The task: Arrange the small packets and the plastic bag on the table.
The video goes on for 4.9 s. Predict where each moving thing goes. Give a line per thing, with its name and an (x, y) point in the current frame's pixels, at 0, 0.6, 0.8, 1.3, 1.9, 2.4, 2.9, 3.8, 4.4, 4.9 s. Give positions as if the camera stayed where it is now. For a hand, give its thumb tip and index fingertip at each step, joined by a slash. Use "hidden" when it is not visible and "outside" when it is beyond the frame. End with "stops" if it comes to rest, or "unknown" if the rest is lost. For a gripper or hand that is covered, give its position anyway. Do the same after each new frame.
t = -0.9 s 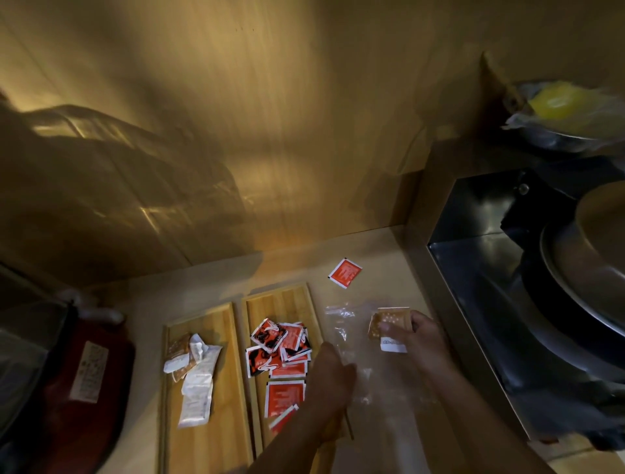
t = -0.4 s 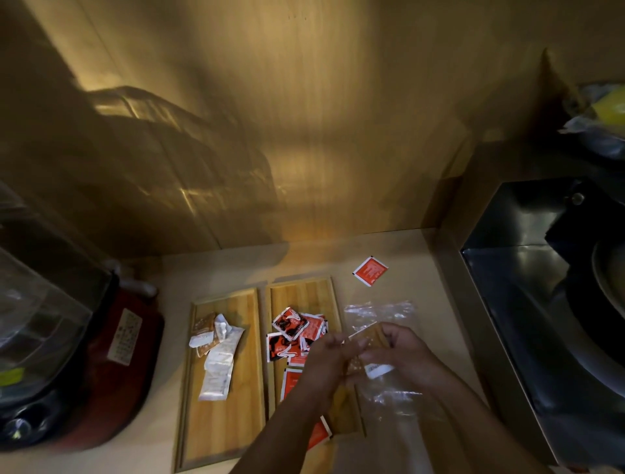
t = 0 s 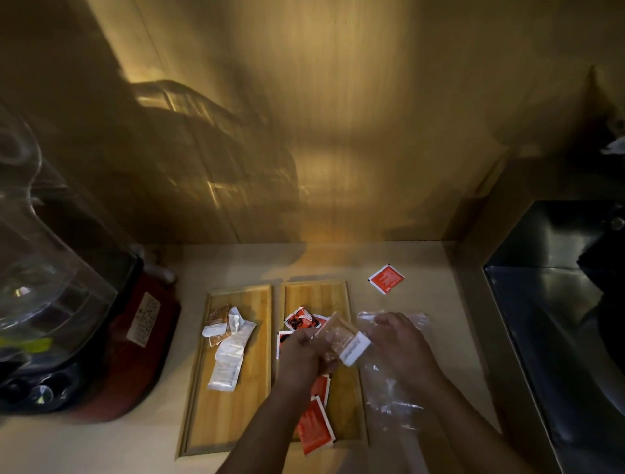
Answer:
brown and white packets: (341, 340) (224, 357) (217, 364) (225, 369) stops
red sachet with white border: (386, 279) (386, 279) (386, 279) (386, 279) (386, 279) (390, 279) (365, 283) (299, 358) stops
clear plastic zip bag: (394, 376) (394, 376) (394, 376) (394, 376) (394, 376) (394, 376) (394, 376) (394, 376) (394, 376) (408, 373)
left hand: (331, 336)/(330, 340) (218, 353)/(221, 362) (209, 366)/(213, 372) (220, 357)/(209, 362) (362, 269)/(350, 266) (393, 282)/(366, 272) (365, 294)/(370, 285) (294, 348)/(284, 348) (397, 367)/(384, 333) (405, 402)/(387, 373)
right hand: (364, 327)/(367, 322) (368, 348)/(377, 338) (369, 355)/(376, 334) (368, 354)/(375, 334) (369, 344)/(370, 328) (368, 344)/(371, 328) (368, 347)/(371, 328) (371, 340)/(376, 342) (419, 348)/(427, 329) (424, 372)/(426, 366)

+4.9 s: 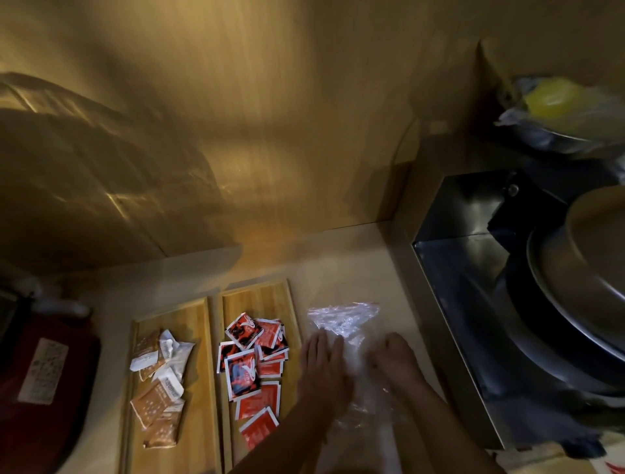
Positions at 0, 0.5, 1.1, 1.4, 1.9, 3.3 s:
clear plastic zip bag: (357, 360) (358, 343) (344, 328) (339, 328) (337, 352) outside
left hand: (357, 390)/(339, 363) (348, 339)/(332, 325) (309, 322)/(316, 332) (298, 321)/(303, 326) (274, 341)/(296, 346) outside
right hand: (371, 356)/(373, 349) (367, 335)/(351, 329) (365, 322)/(364, 330) (363, 322)/(357, 317) (372, 343)/(377, 354) outside

